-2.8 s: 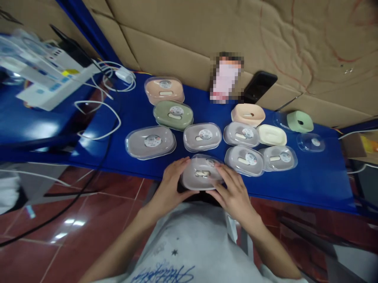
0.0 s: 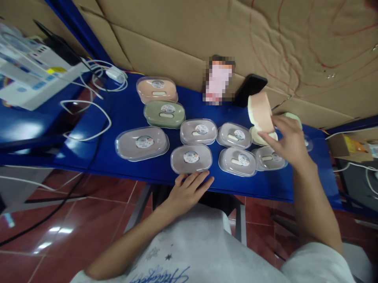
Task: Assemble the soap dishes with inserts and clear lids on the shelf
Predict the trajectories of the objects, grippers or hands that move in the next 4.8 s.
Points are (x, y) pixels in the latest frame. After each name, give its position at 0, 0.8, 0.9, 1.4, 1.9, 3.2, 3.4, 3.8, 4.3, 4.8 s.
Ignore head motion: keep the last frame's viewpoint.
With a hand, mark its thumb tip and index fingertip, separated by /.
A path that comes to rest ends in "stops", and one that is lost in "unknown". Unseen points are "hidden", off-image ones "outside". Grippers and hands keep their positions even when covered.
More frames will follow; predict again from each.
peach soap dish insert: (261, 112) (218, 176) (215, 176) (214, 175) (221, 177) (224, 176) (224, 176) (223, 176) (220, 177) (221, 178)
clear lid with sticker: (272, 121) (272, 121) (272, 121) (272, 121) hidden (259, 121) (259, 119) (286, 133) (224, 177) (226, 179)
left hand: (200, 185)/(213, 178) (203, 186)/(205, 172) (202, 185)/(205, 172) (201, 185)/(208, 174) (209, 187)/(213, 177) (214, 187)/(217, 176) (214, 187)/(217, 176) (214, 188)/(216, 164) (214, 190)/(213, 158) (213, 193)/(215, 164)
right hand: (258, 135)/(262, 121) (223, 193)/(222, 180) (220, 194)/(214, 182) (278, 167)/(270, 157) (266, 133)/(263, 131) (263, 132)/(264, 116) (258, 131)/(259, 115) (275, 149)/(285, 127) (224, 194)/(226, 179) (228, 194)/(229, 187)

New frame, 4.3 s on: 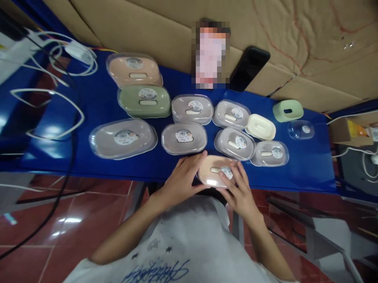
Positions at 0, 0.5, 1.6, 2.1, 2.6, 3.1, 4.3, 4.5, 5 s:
peach soap dish insert: (216, 171) (217, 172) (269, 103) stops
green soap dish insert: (288, 111) (288, 111) (288, 111) (288, 111) (300, 104) (231, 174) (217, 180) (223, 168) (215, 167)
cream soap dish base: (260, 127) (260, 127) (258, 126) (261, 127) (261, 127) (261, 127) (213, 157) (194, 165) hidden
clear lid with sticker: (220, 171) (222, 173) (273, 101) stops
left hand: (209, 185)/(207, 151) (208, 188)/(209, 159) (207, 176)/(213, 170) (208, 176)/(213, 171) (206, 175)/(213, 170) (215, 173)/(209, 153) (196, 172)/(201, 157) (210, 187)/(214, 165) (202, 181)/(210, 173)
right hand: (220, 187)/(222, 174) (224, 187)/(225, 182) (264, 130)/(261, 127) (277, 120)/(271, 118) (298, 111)/(297, 110) (253, 159)/(243, 153) (224, 196)/(221, 188) (224, 185)/(222, 173) (245, 176)/(238, 166)

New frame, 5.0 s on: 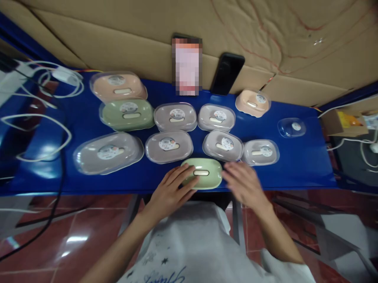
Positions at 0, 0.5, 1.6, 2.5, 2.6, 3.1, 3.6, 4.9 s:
green soap dish insert: (202, 173) (203, 173) (199, 176) (277, 139) stops
clear lid with sticker: (292, 127) (283, 140) (199, 176) (280, 137) stops
clear lid with sticker: (219, 116) (219, 116) (219, 116) (219, 116) (219, 116) (219, 116) (215, 110) (223, 102)
clear lid with sticker: (128, 109) (128, 109) (128, 109) (128, 109) (128, 109) (128, 109) (128, 109) (123, 99)
left hand: (192, 188)/(199, 179) (189, 186)/(194, 179) (193, 188)/(191, 162) (137, 165)/(129, 147) (139, 162)/(132, 145) (122, 119)/(118, 104) (138, 116)/(134, 97) unknown
right hand: (235, 180)/(225, 170) (278, 147)/(287, 135) (201, 190)/(195, 172) (283, 148)/(285, 136) (285, 142)/(286, 131) (220, 137)/(216, 125) (217, 121)/(214, 108) (212, 127)/(212, 118)

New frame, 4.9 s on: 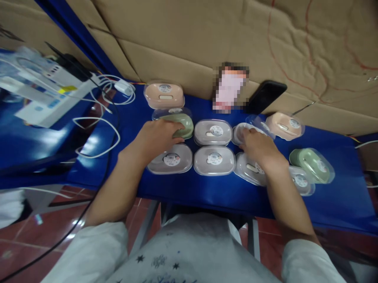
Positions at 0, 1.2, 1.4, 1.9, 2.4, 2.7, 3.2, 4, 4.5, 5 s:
gray soap dish insert: (214, 161) (214, 161) (214, 161) (214, 161) (212, 167) (214, 164) (214, 171) stops
gray soap dish insert: (244, 134) (260, 135) stops
peach soap dish insert: (164, 96) (164, 96) (164, 96) (164, 96) (164, 96) (164, 96) (164, 96) (164, 96) (171, 99) (174, 98)
clear lid with sticker: (172, 159) (172, 159) (172, 159) (175, 151) (171, 151) stops
clear lid with sticker: (216, 130) (216, 130) (216, 130) (216, 130) (216, 130) (216, 130) (218, 126) (219, 116) stops
clear lid with sticker: (165, 90) (165, 90) (165, 90) (165, 90) (165, 90) (165, 90) (165, 90) (167, 92) (187, 96) (187, 96)
right hand: (241, 145)/(242, 136) (250, 182)/(250, 160) (260, 180)/(254, 163) (225, 180)/(220, 162) (220, 180)/(211, 170) (213, 182)/(206, 172) (227, 139)/(218, 127) (222, 140)/(213, 130) (223, 133)/(216, 126) (250, 179)/(247, 159)

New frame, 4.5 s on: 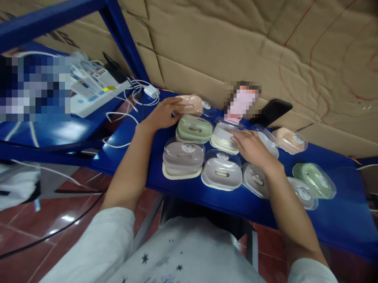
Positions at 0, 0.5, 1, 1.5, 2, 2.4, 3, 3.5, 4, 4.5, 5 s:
green soap dish insert: (314, 180) (314, 180) (314, 180) (314, 180) (314, 180) (314, 180) (314, 180) (314, 180) (315, 171) (313, 165) (318, 169)
clear lid with sticker: (294, 139) (294, 139) (294, 139) (294, 139) (294, 139) (294, 139) (294, 139) (294, 139) (294, 139) (294, 139) (308, 134)
clear lid with sticker: (318, 180) (318, 180) (318, 180) (318, 180) (318, 180) (318, 180) (318, 180) (319, 163) (321, 155) stops
gray soap dish insert: (255, 180) (255, 180) (259, 181) (260, 171) (256, 170) stops
gray soap dish insert: (302, 194) (302, 194) (302, 194) (302, 194) (302, 194) (296, 195) (288, 181) stops
clear lid with sticker: (256, 178) (261, 175) (279, 161) stops
left hand: (182, 115)/(188, 107) (186, 108)/(187, 106) (191, 106)/(190, 106) (219, 183)/(231, 183) (266, 222)/(279, 219) (252, 213)/(263, 209) (246, 215)/(255, 212) (248, 215)/(253, 213) (248, 214)/(252, 212) stops
right hand: (233, 139)/(227, 133) (255, 183)/(254, 164) (271, 182)/(266, 172) (274, 188)/(266, 174) (305, 202)/(303, 189) (287, 207)/(288, 194) (315, 194)/(314, 180) (326, 168)/(324, 160) (316, 179)/(311, 173) (324, 170)/(316, 166) (304, 141)/(303, 133)

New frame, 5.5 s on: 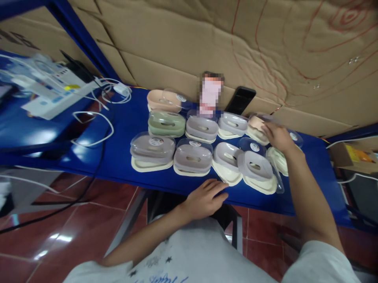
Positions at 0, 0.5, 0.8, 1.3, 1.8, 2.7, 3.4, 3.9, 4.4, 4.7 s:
gray soap dish insert: (153, 149) (153, 149) (155, 147) (153, 145) (153, 145) (149, 168) (148, 167) (145, 161) (149, 160) (136, 151)
green soap dish insert: (167, 124) (167, 124) (167, 124) (167, 124) (167, 124) (167, 124) (167, 124) (167, 124) (167, 124) (157, 125)
clear lid with sticker: (154, 143) (154, 143) (155, 137) (153, 141) (153, 141) (153, 141) (153, 141) (143, 158) (147, 159) (135, 150)
cream soap dish base: (151, 165) (151, 165) (151, 165) (149, 165) (141, 168) (132, 179) hidden hidden hidden hidden
left hand: (220, 199)/(226, 197) (156, 157)/(152, 142) (157, 147)/(141, 135) (155, 176)/(154, 166) (152, 178)/(144, 159) (139, 182)/(140, 164) (140, 183)/(139, 170) (143, 178)/(118, 149) (141, 176)/(131, 153) (132, 167)/(116, 144)
right hand: (262, 129)/(259, 125) (236, 152)/(221, 149) (189, 159)/(180, 157) (183, 180)/(167, 173) (163, 148)/(157, 140) (157, 179)/(141, 174) (158, 173)/(148, 165) (159, 166)/(143, 160) (165, 139)/(156, 123) (166, 132)/(159, 117)

